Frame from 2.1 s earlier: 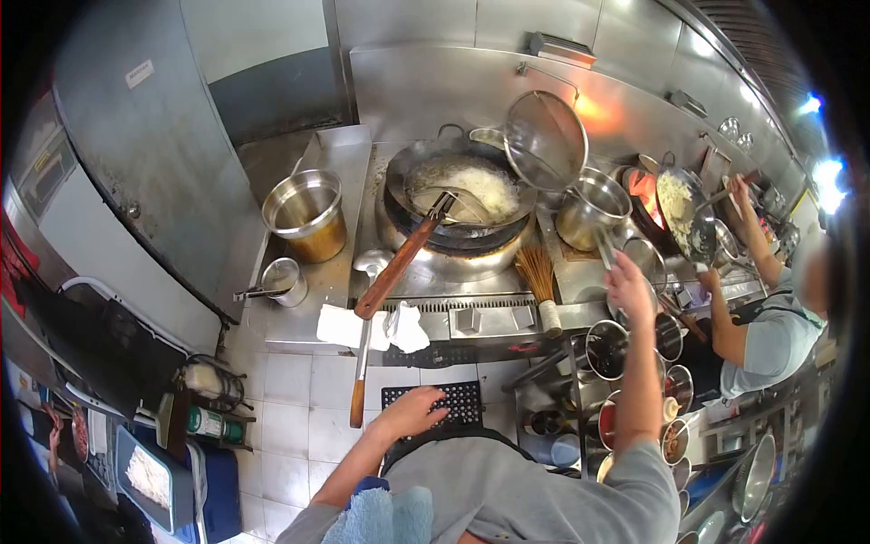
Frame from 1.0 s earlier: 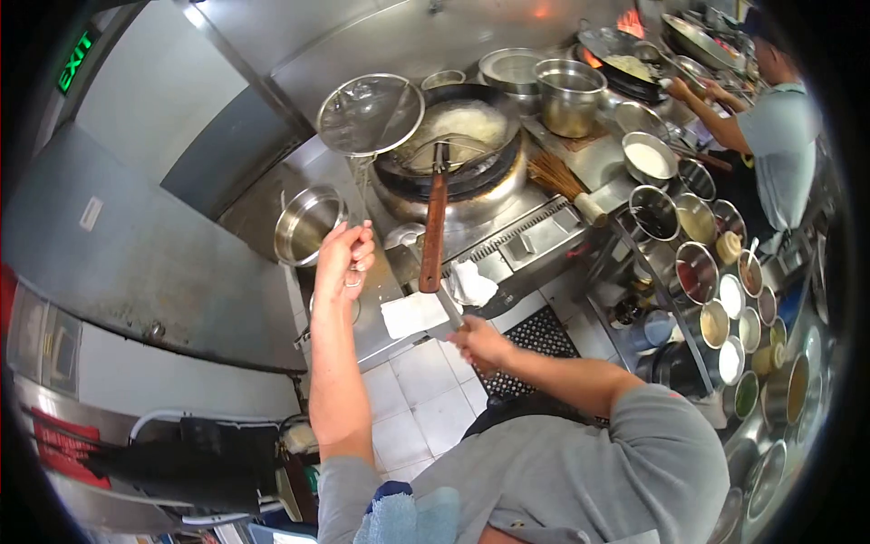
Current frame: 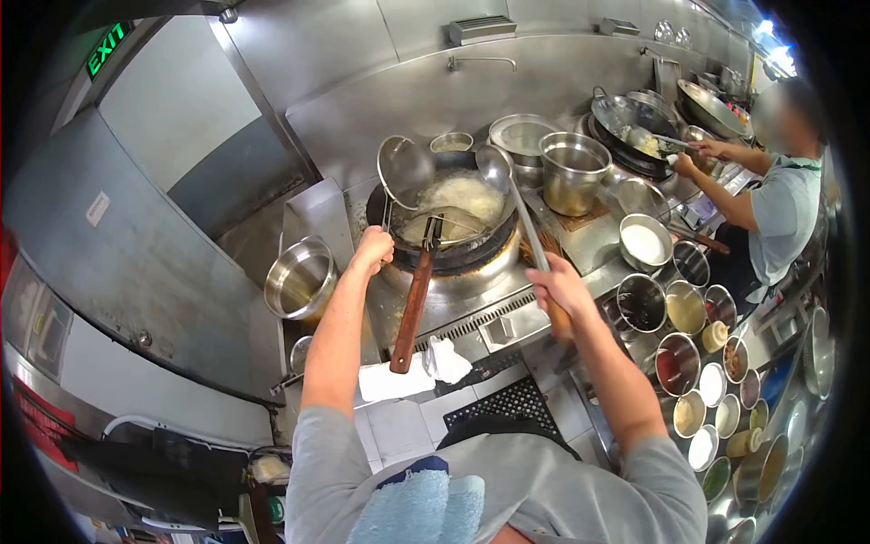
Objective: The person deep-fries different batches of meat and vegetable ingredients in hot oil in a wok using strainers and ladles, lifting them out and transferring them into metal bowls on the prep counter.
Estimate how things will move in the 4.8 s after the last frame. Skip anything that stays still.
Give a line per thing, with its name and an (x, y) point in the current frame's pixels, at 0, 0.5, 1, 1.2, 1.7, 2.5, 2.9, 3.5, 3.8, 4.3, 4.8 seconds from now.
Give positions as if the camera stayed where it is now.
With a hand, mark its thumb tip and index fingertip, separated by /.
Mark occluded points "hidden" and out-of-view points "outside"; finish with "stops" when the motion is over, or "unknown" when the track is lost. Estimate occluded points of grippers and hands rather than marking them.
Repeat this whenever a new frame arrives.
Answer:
long steel ladle with wooden grip: (527, 228) (449, 204) (438, 195) (445, 205) (466, 219) (458, 203) (450, 213) (458, 230) (462, 211) (446, 218) (456, 205)
batch of brown meat pieces: hidden hidden (397, 187) (404, 177) (407, 180) (416, 173) (418, 181) (425, 175) (418, 171) (414, 186) (411, 176)
left hand: (390, 241)/(387, 234) (388, 238)/(388, 240) (399, 231)/(402, 232) (403, 233)/(403, 231) (409, 234)/(414, 233) (421, 242)/(417, 236) (416, 253)/(415, 249) (410, 250)/(410, 249) (411, 257)/(411, 256) (412, 259)/(413, 258) (402, 259)/(404, 261)
right hand: (530, 273)/(532, 269) (442, 198)/(447, 203) (440, 229)/(444, 224) (452, 248)/(454, 234) (478, 274)/(482, 245) (462, 240)/(464, 227) (462, 255)/(467, 229) (481, 279)/(481, 245) (470, 258)/(481, 227) (456, 264)/(464, 238) (466, 255)/(476, 224)

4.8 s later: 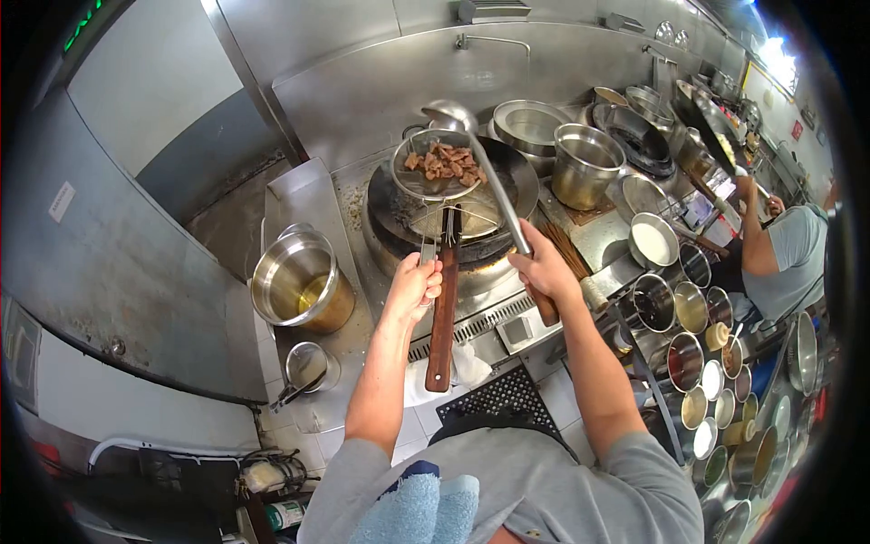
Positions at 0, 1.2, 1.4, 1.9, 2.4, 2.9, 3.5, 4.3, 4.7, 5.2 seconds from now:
round mesh strainer with metal handle: (438, 166) (437, 170) (434, 140) (448, 165) (465, 171) (500, 149) (491, 156) (597, 141) (588, 141) (588, 141)
long steel ladle with wooden grip: (502, 201) (513, 169) (511, 160) (510, 199) (503, 216) (654, 281) (586, 241) outside outside hidden
large skimmer with wooden handle: (451, 231) (451, 231) (451, 231) (451, 231) (451, 231) (451, 231) (451, 231) hidden hidden (469, 247)
batch of brown meat pieces: (446, 163) (434, 162) (427, 123) (441, 154) (471, 153) (625, 175) (546, 173) hidden hidden hidden
left hand: (433, 261)/(436, 263) (439, 259)/(442, 255) (444, 271)/(444, 265) (446, 286)/(447, 281) (454, 276)/(453, 274) (496, 238)/(494, 235) (464, 299)/(466, 299) (643, 188)/(642, 193) (712, 303)/(706, 295) (525, 348)/(507, 321)
right hand: (512, 259)/(519, 223) (521, 214)/(517, 190) (514, 206)/(514, 181) (516, 248)/(520, 215) (523, 231)/(508, 229) (671, 338)/(654, 313) (605, 258)/(598, 262) outside outside outside

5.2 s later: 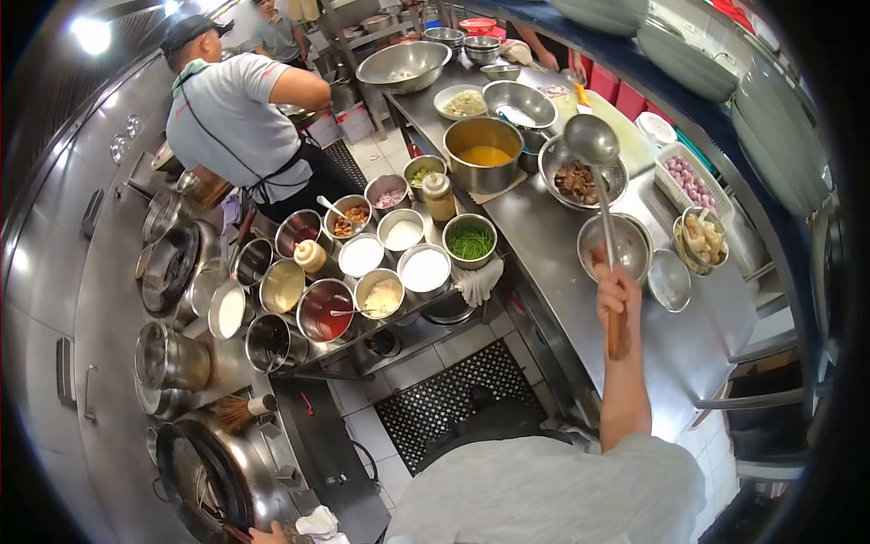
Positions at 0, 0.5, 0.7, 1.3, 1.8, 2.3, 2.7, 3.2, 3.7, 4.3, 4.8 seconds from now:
long steel ladle with wooden grip: (608, 228) (288, 441) (218, 487) (201, 488) (192, 479) (193, 464) (192, 461) (185, 456) (187, 461) (197, 469) (218, 469)
large skimmer with wooden handle: (217, 517) (210, 527) outside (206, 529) (191, 530) (173, 523) (173, 524) (180, 496) (187, 518) (193, 523) (203, 521)
batch of pale vegetable strips: hidden hidden (208, 500) (196, 488) (187, 495) (208, 497) stops
left hand: (267, 521)/(251, 526) outside outside outside outside outside outside (245, 534)/(232, 533) outside outside outside
right hand: (617, 266)/(603, 249) (376, 459)/(346, 449) (266, 489)/(251, 485) (223, 499)/(219, 490) (214, 482)/(201, 474) (218, 474)/(205, 459) (220, 474)/(206, 456) (211, 469)/(198, 451) (216, 472)/(202, 456) (224, 482)/(208, 464) (265, 482)/(241, 465)

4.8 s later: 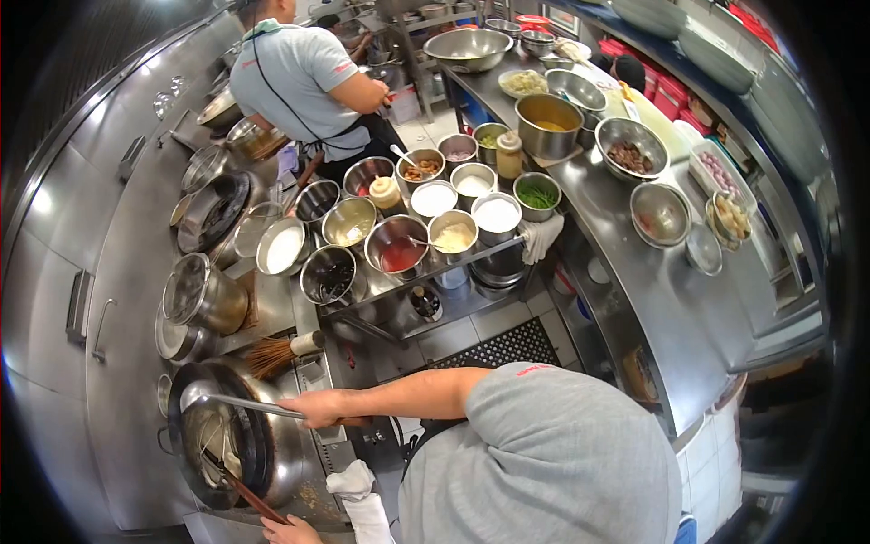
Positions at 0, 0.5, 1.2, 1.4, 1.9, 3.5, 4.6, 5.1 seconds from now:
long steel ladle with wooden grip: (252, 405) (266, 411) (273, 407) (259, 390) (362, 386) (369, 519) stops
large skimmer with wooden handle: (220, 468) (210, 495) (210, 495) (210, 495) (210, 495) (215, 482) (216, 460) (220, 465)
left hand: (287, 517)/(268, 519) (379, 480)/(372, 471) (429, 485)/(417, 481) (440, 482)/(429, 480) (459, 502)/(448, 500) (276, 520)/(250, 512) (297, 525)/(264, 509) (288, 511)/(265, 502)
right hand: (307, 423)/(280, 403) (319, 436)/(295, 410) (312, 422)/(286, 406) (312, 410)/(284, 392) (416, 380)/(379, 375) (568, 341)/(568, 343) (556, 373)/(550, 368) (560, 367)/(558, 366)

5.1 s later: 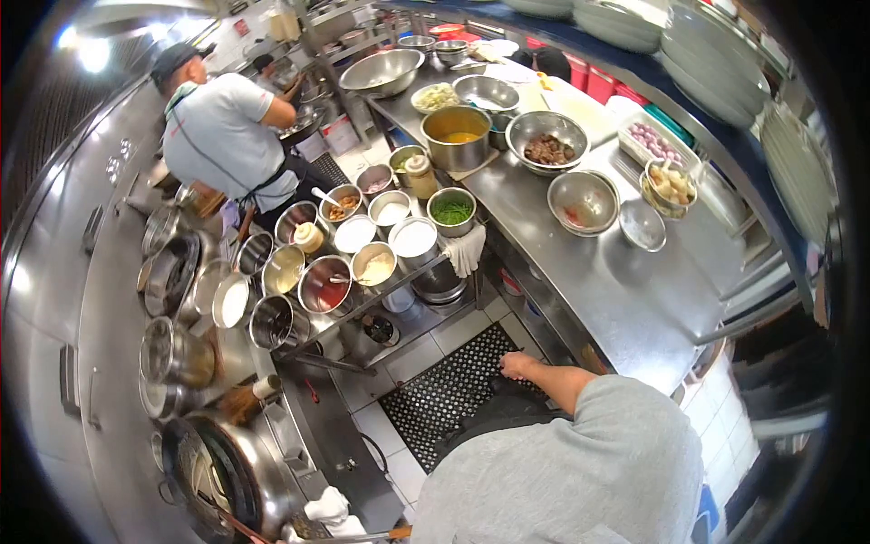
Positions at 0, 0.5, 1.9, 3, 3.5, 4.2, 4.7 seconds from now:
shallow steel ingredient bowl: (670, 182) (670, 182) (665, 268) (667, 214) (451, 256) (161, 480) (136, 488)
steel bowl of mixed vegetables: (663, 199) (663, 199) (650, 288) stops
batch of pale food slices: (670, 182) (670, 182) (665, 269) (667, 219) (464, 254) (171, 463) (188, 470)
left hand: (273, 538)/(253, 532) (326, 473)/(299, 468) (511, 283)/(503, 265) (406, 360)/(399, 353) (387, 464)/(378, 452) (285, 538)/(256, 535) (280, 536)/(252, 533)
right hand: (510, 373)/(508, 372) (623, 259)/(618, 263) (642, 314)/(653, 310) (684, 226)/(680, 224) (477, 230)/(468, 229) (153, 459)/(153, 455) (136, 471)/(134, 470)

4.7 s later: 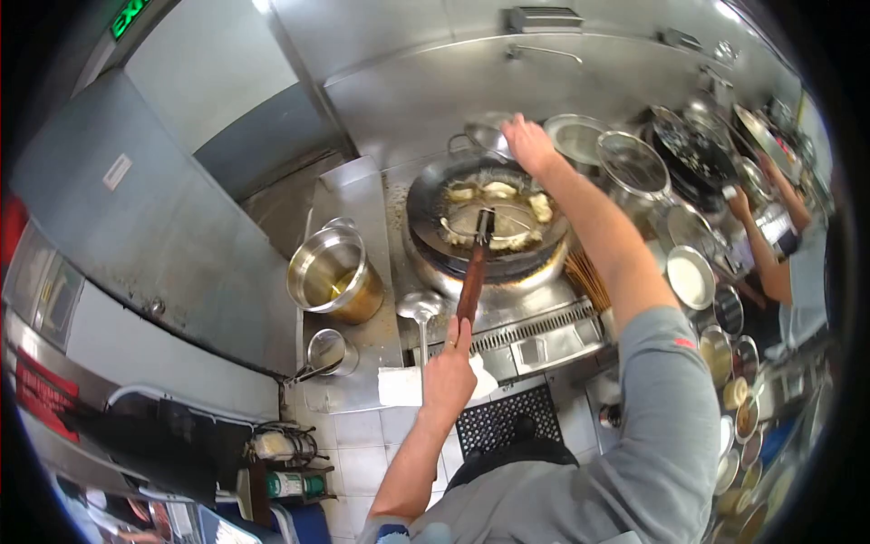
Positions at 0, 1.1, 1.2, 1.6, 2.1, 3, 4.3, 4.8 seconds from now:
large skimmer with wooden handle: (484, 231) (488, 251) (487, 252) (489, 253) (491, 234) (472, 261) (484, 241) (484, 241)
shallow steel ingredient bowl: (492, 135) outside outside outside (650, 543) outside hidden hidden
left hand: (459, 362)/(463, 323) (465, 362)/(468, 325) (461, 364)/(466, 326) (468, 371)/(473, 333) (464, 355)/(467, 320) (461, 377)/(471, 345) (516, 453)/(529, 435) (483, 485)/(491, 478)
right hand: (512, 135)/(511, 131) outside outside outside outside outside outside (625, 533)/(621, 534)

